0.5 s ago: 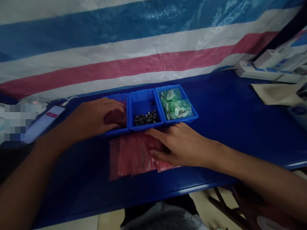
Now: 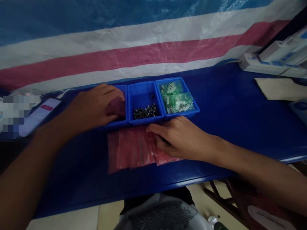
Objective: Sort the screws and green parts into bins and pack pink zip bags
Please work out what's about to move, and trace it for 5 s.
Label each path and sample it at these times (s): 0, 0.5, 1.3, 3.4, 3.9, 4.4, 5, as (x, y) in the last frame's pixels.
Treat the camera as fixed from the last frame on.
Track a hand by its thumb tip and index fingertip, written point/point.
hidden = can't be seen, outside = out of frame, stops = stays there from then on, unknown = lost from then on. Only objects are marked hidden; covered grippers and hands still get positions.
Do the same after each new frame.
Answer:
pink zip bag: (166, 151) (166, 151) (165, 145) (130, 110) (142, 112) (124, 133) (135, 134)
left hand: (120, 111)/(122, 101) (133, 123)/(134, 107) (140, 135)/(148, 120) (106, 119)/(98, 108) (115, 112)/(99, 101) (129, 115)/(117, 125) (113, 116)/(118, 112)
right hand: (159, 137)/(148, 133) (158, 120)/(152, 120) (168, 139)/(154, 151) (169, 109)/(161, 113) (173, 101)/(176, 112) (150, 140)/(138, 106) (173, 115)/(156, 126)

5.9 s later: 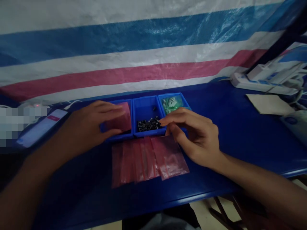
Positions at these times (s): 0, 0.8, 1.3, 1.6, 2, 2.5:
pink zip bag: (119, 118) (120, 117) (121, 115) (122, 116) (123, 116) (124, 122)
left hand: (121, 125)/(125, 114) (115, 125)/(128, 122) (120, 123)/(125, 127) (123, 122)/(128, 126) (123, 121)/(126, 124) (154, 173)/(156, 121)
right hand: (171, 127)/(159, 128) (166, 144)/(152, 150) (158, 151)/(154, 154) (153, 163)/(150, 149) (166, 155)/(148, 145) unknown

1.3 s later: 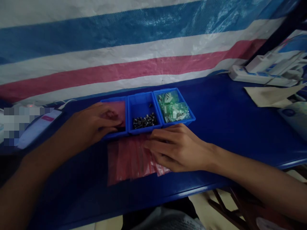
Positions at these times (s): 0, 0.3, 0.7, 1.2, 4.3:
pink zip bag: (115, 113) (117, 114) (117, 114) (114, 119) (114, 119)
pink zip bag: (162, 162) (162, 162) (160, 158) hidden (133, 126)
left hand: (114, 121)/(120, 125) (117, 120)/(123, 123) (118, 119)/(121, 122) (146, 170)/(147, 117) (131, 130)/(127, 141)
right hand: (152, 148)/(149, 151) (149, 159)/(146, 146) (161, 151)/(143, 142) unknown

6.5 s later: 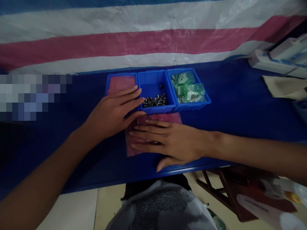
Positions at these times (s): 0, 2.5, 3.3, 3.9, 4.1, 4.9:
pink zip bag: (162, 128) (162, 75) (165, 73) (148, 89) (156, 95) (122, 82)
pink zip bag: (149, 133) (167, 130) stops
pink zip bag: (139, 134) (145, 133) stops
pink zip bag: (131, 141) (132, 133) stops
left hand: (143, 113)/(148, 102) (133, 92)/(125, 96) (152, 97)/(135, 85) (150, 100)/(136, 96) (138, 90)/(143, 115) (126, 103)/(130, 89)
right hand: (152, 173)/(130, 147) (189, 88)/(198, 93) (202, 79)/(205, 96) (189, 98)/(167, 108) (170, 108)/(166, 108) (177, 98)/(170, 104)

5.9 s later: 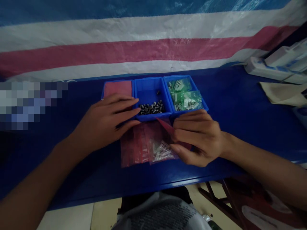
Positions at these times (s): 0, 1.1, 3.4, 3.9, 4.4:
pink zip bag: (168, 141) (160, 85) (158, 95) (154, 86) (146, 109)
left hand: (140, 121)/(145, 112) (132, 104)/(125, 93) unknown
right hand: (169, 146)/(180, 151) (199, 100)/(198, 88) (199, 114)/(204, 98) (192, 98)/(196, 106) unknown

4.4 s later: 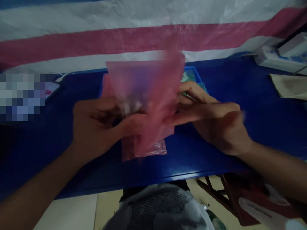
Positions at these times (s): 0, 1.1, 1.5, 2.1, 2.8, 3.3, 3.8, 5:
pink zip bag: (146, 102) (114, 86) (115, 85) (114, 86) (115, 83) stops
pink zip bag: (153, 148) (153, 148) (153, 148) (147, 135) (158, 130) (174, 90) (158, 71) (159, 104)
left hand: (144, 114)/(138, 114) (106, 87)/(108, 69) (118, 103)/(125, 94) (126, 103)/(130, 91) (136, 112)/(146, 111) (146, 140)/(146, 92) (133, 106)/(126, 96) (132, 101)/(118, 94)

